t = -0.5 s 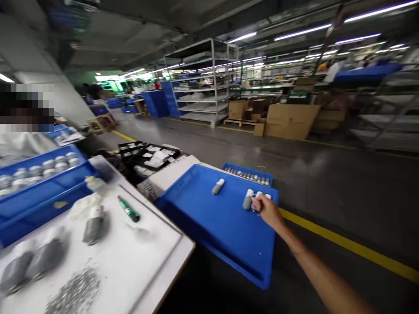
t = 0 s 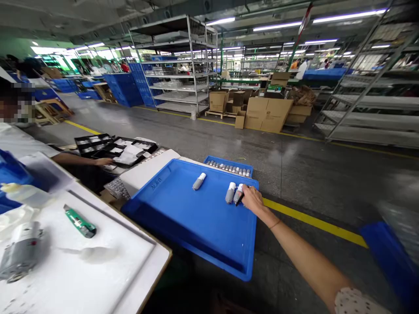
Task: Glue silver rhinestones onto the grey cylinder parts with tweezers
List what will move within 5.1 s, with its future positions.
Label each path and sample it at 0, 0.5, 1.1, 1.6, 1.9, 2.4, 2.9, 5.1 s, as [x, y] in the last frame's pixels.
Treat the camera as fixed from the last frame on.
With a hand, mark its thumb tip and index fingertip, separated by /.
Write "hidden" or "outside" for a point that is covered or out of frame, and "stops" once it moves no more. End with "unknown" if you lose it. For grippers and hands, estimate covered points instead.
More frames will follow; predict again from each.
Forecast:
large shallow blue tray: [198, 208] [198, 208] [198, 208] [198, 208] [198, 208] [198, 208] [197, 207] [199, 198]
dark metal tweezers: [240, 198] [230, 192] [230, 236] [230, 250] [225, 236] [225, 200] [237, 205] [268, 223]
grey cylinder with white cap: [199, 181] [199, 181] [199, 181] [199, 181] [199, 181] [199, 181] [199, 181] [201, 192]
grey cylinder with white cap: [230, 193] [230, 193] [230, 193] [230, 193] [230, 193] [230, 193] [230, 193] [256, 223]
grey cylinder with white cap: [238, 194] [233, 192] [214, 221] [209, 232] [212, 226] [222, 203] [232, 207] [228, 186]
right hand: [238, 194]/[241, 190] [229, 186]/[232, 184] [213, 226]/[218, 215] [210, 237]/[215, 226] [209, 231]/[215, 228] [219, 200]/[222, 201] [229, 205]/[232, 205] [253, 217]/[253, 215]

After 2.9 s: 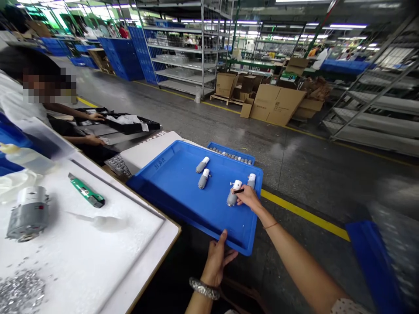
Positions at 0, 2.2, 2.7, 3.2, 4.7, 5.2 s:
dark metal tweezers: [238, 191] [269, 210] [192, 283] hidden [71, 264] [71, 264]
grey cylinder with white cap: [202, 164] [201, 173] [216, 199] hidden hidden hidden
grey cylinder with white cap: [204, 179] [252, 200] outside hidden hidden hidden
grey cylinder with white cap: [234, 193] [231, 172] stops
grey cylinder with white cap: [251, 182] [251, 182] hidden hidden hidden [240, 173]
left hand: [225, 229]/[228, 231] [209, 176]/[202, 173] [225, 210]/[214, 207] unknown
right hand: [232, 190]/[234, 191] [256, 203]/[255, 201] [179, 224]/[178, 217] unknown

